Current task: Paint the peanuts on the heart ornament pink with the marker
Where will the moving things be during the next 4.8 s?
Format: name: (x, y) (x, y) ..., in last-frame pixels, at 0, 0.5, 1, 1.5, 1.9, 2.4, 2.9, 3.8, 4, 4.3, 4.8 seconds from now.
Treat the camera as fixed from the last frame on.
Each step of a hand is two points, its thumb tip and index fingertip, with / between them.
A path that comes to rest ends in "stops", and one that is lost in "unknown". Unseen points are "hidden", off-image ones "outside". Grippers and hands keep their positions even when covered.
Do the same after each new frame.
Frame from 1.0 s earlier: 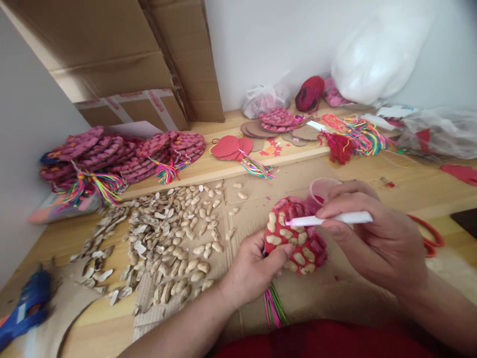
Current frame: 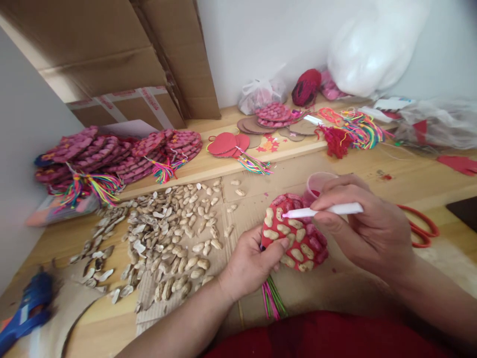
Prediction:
white marker with pink tip: (323, 212) (325, 217) (319, 228) (318, 232) (319, 233) (312, 226) (316, 210) (314, 205) (328, 201) (335, 204) (368, 184)
left hand: (297, 237)/(286, 247) (295, 239)/(289, 247) (295, 240)/(292, 240) (295, 240)/(293, 244) (297, 240)/(292, 245) (295, 241)/(292, 247) (295, 243)/(296, 242) (295, 242)/(297, 241) (296, 241)/(298, 242) (299, 241)/(290, 254) (297, 239)/(287, 250)
right hand: (318, 215)/(315, 210) (317, 219)/(314, 215) (309, 231)/(308, 225) (309, 236)/(305, 234) (308, 236)/(305, 231) (301, 231)/(301, 226) (303, 214)/(305, 211) (304, 205)/(307, 203) (319, 202)/(318, 200) (324, 203)/(324, 202) (356, 183)/(361, 180)

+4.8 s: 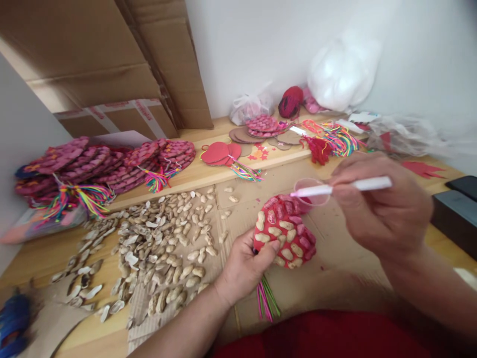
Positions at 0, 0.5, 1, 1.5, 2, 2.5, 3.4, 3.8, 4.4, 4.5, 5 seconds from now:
white marker with pink tip: (341, 188) (321, 190) (315, 192) (318, 192) (316, 193) (332, 194) (309, 206) (311, 208) (306, 220) (304, 224) (298, 233)
left hand: (286, 240)/(279, 252) (284, 237)/(277, 246) (285, 238)/(276, 248) (285, 239)/(277, 249) (285, 238)/(278, 247) (285, 238)/(274, 247) (286, 242)/(282, 246) (286, 244)/(285, 244) (281, 243)/(281, 245) (281, 244)/(280, 247) (284, 243)/(279, 253)
right hand: (332, 187)/(335, 185) (313, 183)/(321, 188) (305, 188)/(313, 192) (307, 187)/(319, 192) (306, 188)/(317, 193) (327, 191)/(327, 189) (305, 208)/(303, 206) (304, 210)/(302, 210) (295, 226)/(296, 220) (293, 229)/(294, 223) (289, 238)/(287, 232)

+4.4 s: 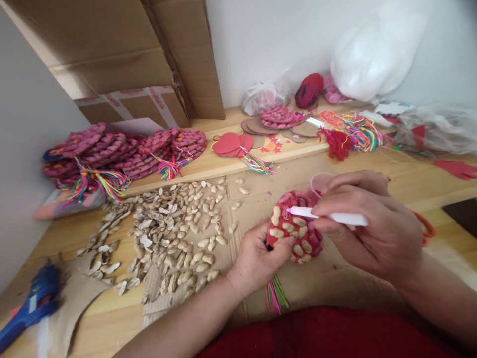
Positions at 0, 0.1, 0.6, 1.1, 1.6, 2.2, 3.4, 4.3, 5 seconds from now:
white marker with pink tip: (326, 215) (323, 219) (316, 228) (323, 221) (335, 208) (340, 202) (339, 209) (339, 204) (328, 211)
left hand: (293, 237)/(293, 239) (293, 238)/(291, 241) (296, 238)/(290, 247) (300, 240)/(297, 242) (297, 240)/(301, 243) (298, 240)/(302, 238) (288, 235)/(277, 245) (287, 234)/(278, 242) (289, 228)/(272, 241)
right hand: (313, 221)/(314, 215) (310, 224)/(311, 218) (305, 233)/(303, 227) (311, 224)/(307, 217) (323, 211)/(322, 207) (333, 203)/(333, 200) (329, 212)/(329, 207) (329, 207)/(329, 202) (317, 216)/(319, 208)

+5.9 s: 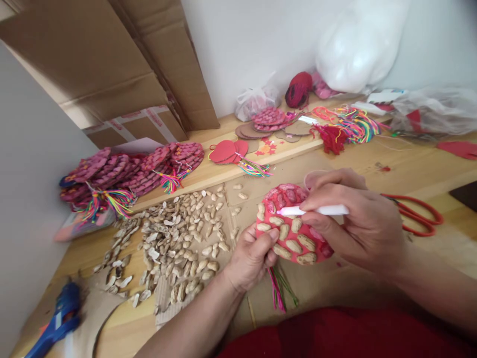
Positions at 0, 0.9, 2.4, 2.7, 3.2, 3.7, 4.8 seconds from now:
red peanut-covered heart ornament with tassel: (294, 225) (298, 228) (302, 232) (293, 223) (292, 222) (288, 219) (283, 222)
white marker with pink tip: (312, 211) (314, 206) (321, 205) hidden hidden hidden (304, 236)
left hand: (282, 227)/(273, 240) (282, 229)/(274, 243) (285, 234)/(278, 245) (283, 229)/(278, 240) (281, 232)/(280, 241) (290, 234)/(288, 240) (292, 230)/(286, 248)
right hand: (305, 216)/(305, 209) (309, 209)/(306, 205) (313, 206)/(312, 203) unknown

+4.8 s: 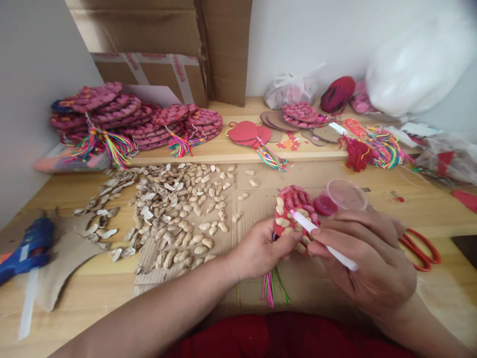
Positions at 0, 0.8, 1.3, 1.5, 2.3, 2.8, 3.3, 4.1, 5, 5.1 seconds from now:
red peanut-covered heart ornament with tassel: (298, 220) (298, 220) (299, 221) (300, 221) (299, 222) (299, 223) (300, 222) (301, 223) (310, 230) (310, 231)
white marker with pink tip: (323, 239) (323, 235) (325, 234) (328, 231) (328, 229) (327, 228) (333, 230) (331, 232) (364, 217) (357, 219)
left hand: (309, 229)/(293, 245) (305, 228)/(292, 245) (304, 227)/(290, 246) (304, 227)/(290, 246) (303, 226)/(288, 248) (305, 228)/(290, 245) (305, 229)/(289, 243) (308, 232)/(291, 244) (296, 235)/(287, 238) (294, 236)/(286, 238)
right hand: (311, 238)/(310, 236) (310, 236)/(314, 232) (313, 234)/(317, 231) (315, 233)/(319, 229) (318, 229)/(320, 221) (318, 232)/(320, 224) (322, 232)/(323, 226) (324, 231)/(326, 225) (352, 219)/(357, 212) (352, 219)/(356, 213)

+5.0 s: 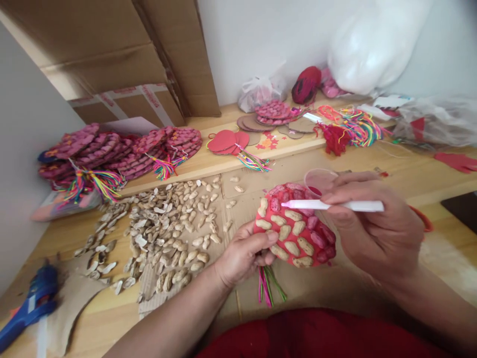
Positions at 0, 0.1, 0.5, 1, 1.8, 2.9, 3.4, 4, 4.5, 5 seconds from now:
white marker with pink tip: (332, 206) (326, 209) (329, 205) (356, 173) (326, 179) (340, 195) (328, 197) (327, 197) (334, 198) (335, 201)
left hand: (279, 234)/(275, 237) (279, 235)/(275, 238) (279, 236)/(275, 238) (282, 232)/(274, 241) (283, 233)/(275, 242) (285, 233)/(280, 240) (282, 235)/(278, 237) (284, 238)/(280, 241) (288, 241)/(285, 241) (283, 237)/(278, 240)
right hand: (324, 209)/(323, 202) (323, 209)/(323, 203) (324, 208)/(325, 201) (348, 168)/(351, 169) (320, 175)/(320, 177) (341, 190)/(341, 190) (324, 199)/(322, 193) (323, 199)/(322, 193) (329, 196)/(329, 194) (326, 203)/(327, 198)

